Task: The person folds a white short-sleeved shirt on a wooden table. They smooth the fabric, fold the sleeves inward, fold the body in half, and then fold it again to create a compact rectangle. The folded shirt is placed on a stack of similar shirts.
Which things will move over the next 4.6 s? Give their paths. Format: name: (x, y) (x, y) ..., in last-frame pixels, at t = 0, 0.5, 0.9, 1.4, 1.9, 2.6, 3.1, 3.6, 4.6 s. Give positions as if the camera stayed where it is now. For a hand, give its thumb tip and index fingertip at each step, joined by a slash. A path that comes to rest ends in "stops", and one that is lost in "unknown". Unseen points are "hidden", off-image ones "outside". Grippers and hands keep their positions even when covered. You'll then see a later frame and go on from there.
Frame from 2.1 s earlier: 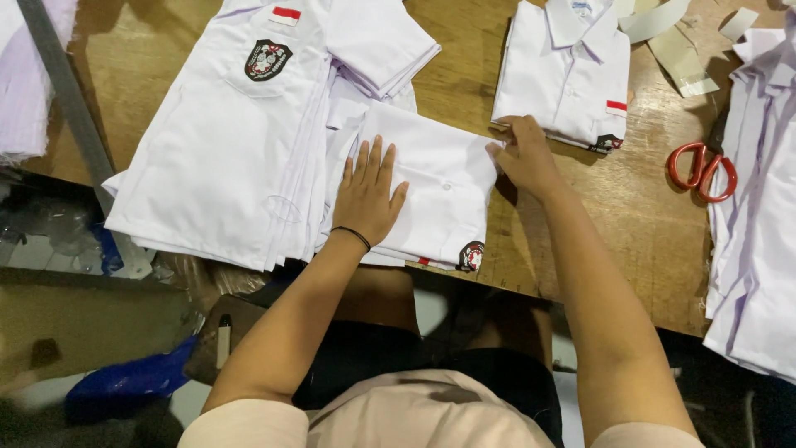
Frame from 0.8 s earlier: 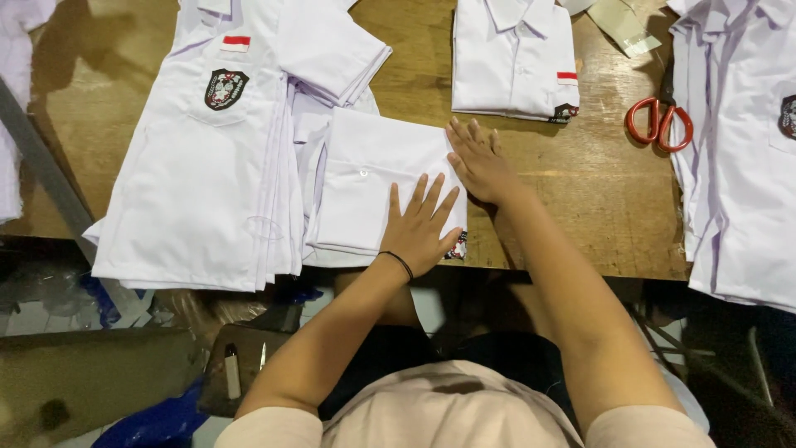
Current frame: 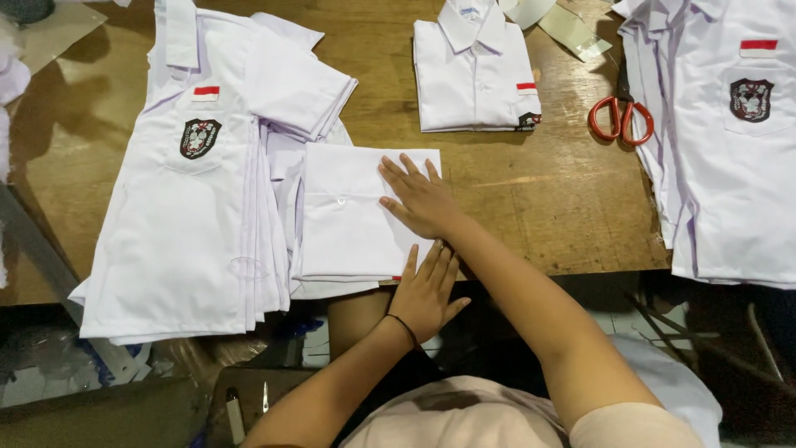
folded white short-sleeved shirt: (368, 212) (373, 211) (372, 212) (384, 209) (464, 207) (480, 207) (483, 208) (477, 208) (484, 204)
left hand: (470, 299)/(458, 257) (327, 229)/(300, 195) (316, 217)/(277, 190) (316, 203)/(288, 180) (392, 203)/(374, 174) (473, 202)/(458, 173) (470, 207)/(457, 173) (471, 204)/(456, 175) (487, 181)/(462, 150)
right hand: (379, 199)/(380, 169) (443, 198)/(462, 174) (425, 210)/(437, 197) (443, 195)/(447, 182) (524, 188)/(532, 174) (478, 203)/(486, 176) (466, 183)/(470, 162) (487, 172)/(496, 152) (497, 177)/(512, 155)

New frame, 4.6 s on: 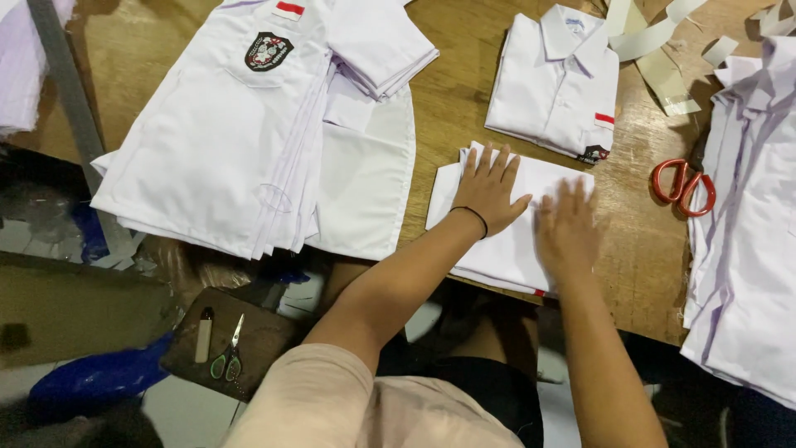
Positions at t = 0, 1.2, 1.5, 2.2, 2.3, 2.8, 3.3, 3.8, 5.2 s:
left hand: (530, 199)/(515, 160) (521, 262)/(529, 223) (490, 258)/(502, 227) (523, 226)/(509, 184) (523, 225)/(506, 183) (492, 193)/(484, 158) (462, 254)/(474, 229) (445, 253)/(457, 245) (453, 250)/(460, 229)
right hand: (542, 198)/(563, 182) (545, 248)/(562, 219) (554, 246)/(574, 216) (540, 213)/(548, 190) (554, 214)/(561, 192) (566, 232)/(577, 208) (539, 283)/(556, 252) (454, 275)/(457, 264) (449, 180)/(464, 153)

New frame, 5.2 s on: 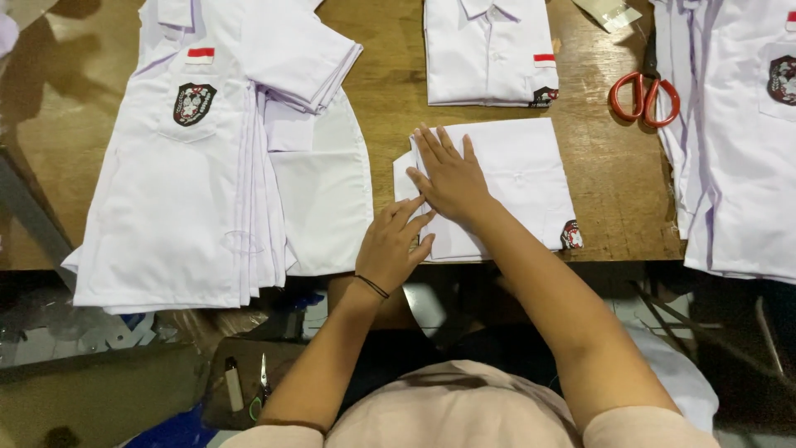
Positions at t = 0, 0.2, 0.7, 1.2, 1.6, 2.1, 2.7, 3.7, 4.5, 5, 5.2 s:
folded white short-sleeved shirt: (490, 190) (489, 190) (487, 190) (492, 191) (497, 191) (492, 194) (473, 165) (470, 186) stops
left hand: (433, 235)/(434, 213) (433, 234)/(434, 212) (433, 235)/(435, 215) (417, 242)/(440, 226) (438, 242)/(445, 237) (425, 245)/(384, 155) (425, 137)/(380, 94) (466, 187)/(467, 151) (466, 219)/(463, 187) (454, 170)/(455, 156) (472, 202)/(451, 153)
right hand: (407, 169)/(415, 137) (400, 160)/(411, 131) (455, 181)/(468, 147) (501, 214)/(505, 182) (452, 266)/(446, 228) (571, 219)/(558, 197) (527, 138)/(541, 121) (470, 187)/(470, 155) (467, 225)/(472, 194) (482, 217)/(478, 200) (474, 172)/(463, 164)

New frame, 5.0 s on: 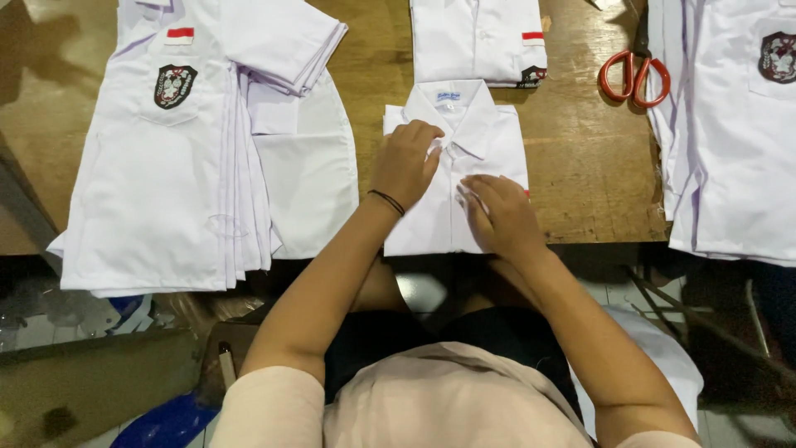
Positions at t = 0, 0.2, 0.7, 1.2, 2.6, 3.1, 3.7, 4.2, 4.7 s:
left hand: (440, 152)/(440, 137) (457, 184)/(436, 134) stops
right hand: (467, 199)/(463, 182) (460, 154)/(449, 145) (455, 152)/(454, 151) (459, 145)/(464, 143) (462, 140)/(477, 132) (471, 126)/(482, 117) (469, 121)/(480, 113) (481, 111)/(489, 106) (470, 117)/(492, 105)

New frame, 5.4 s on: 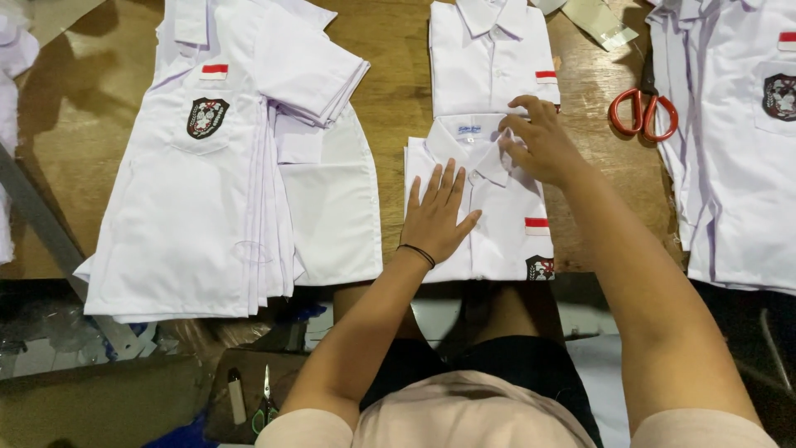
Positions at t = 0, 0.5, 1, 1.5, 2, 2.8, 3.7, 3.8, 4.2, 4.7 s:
left hand: (480, 210)/(463, 171) (480, 210)/(463, 172) (480, 210)/(462, 179) (485, 212)/(475, 181) (482, 206)/(466, 173) (468, 163)/(455, 139) (494, 217)/(482, 182) (494, 215)/(482, 181) (468, 213)/(462, 175) (465, 236)/(448, 198)
right hand: (506, 143)/(503, 134) (497, 135)/(505, 135) (443, 144)/(457, 141) (439, 140)/(447, 139) (475, 148)/(478, 135) (467, 171)/(485, 139) (472, 154)/(489, 134) (473, 155)/(489, 133) (471, 210)/(483, 183) (482, 233)/(495, 201)

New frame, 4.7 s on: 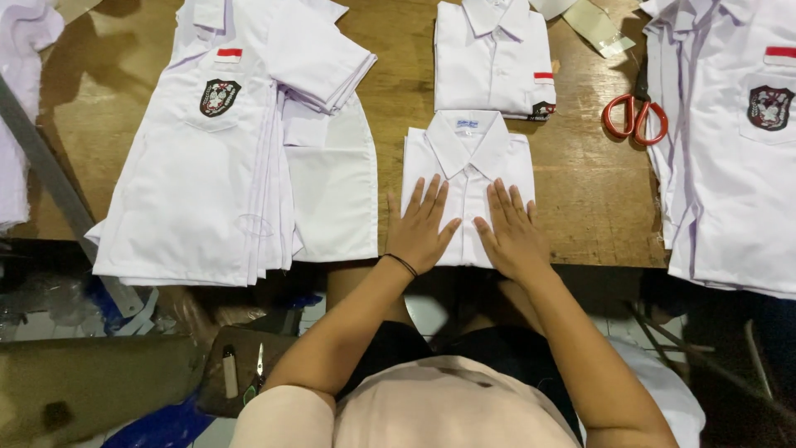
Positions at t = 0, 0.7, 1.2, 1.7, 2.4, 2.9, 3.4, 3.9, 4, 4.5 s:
left hand: (459, 220)/(445, 185) (452, 233)/(451, 202) (446, 240)/(421, 204) (451, 160)/(426, 137) (429, 125)/(429, 123) (418, 114)/(419, 123) (433, 124)/(441, 122) (441, 117)/(447, 112) (440, 120)/(450, 111) (447, 116)/(442, 109)
right hand: (475, 218)/(491, 190) (452, 241)/(459, 203) (443, 253)/(453, 212) stops

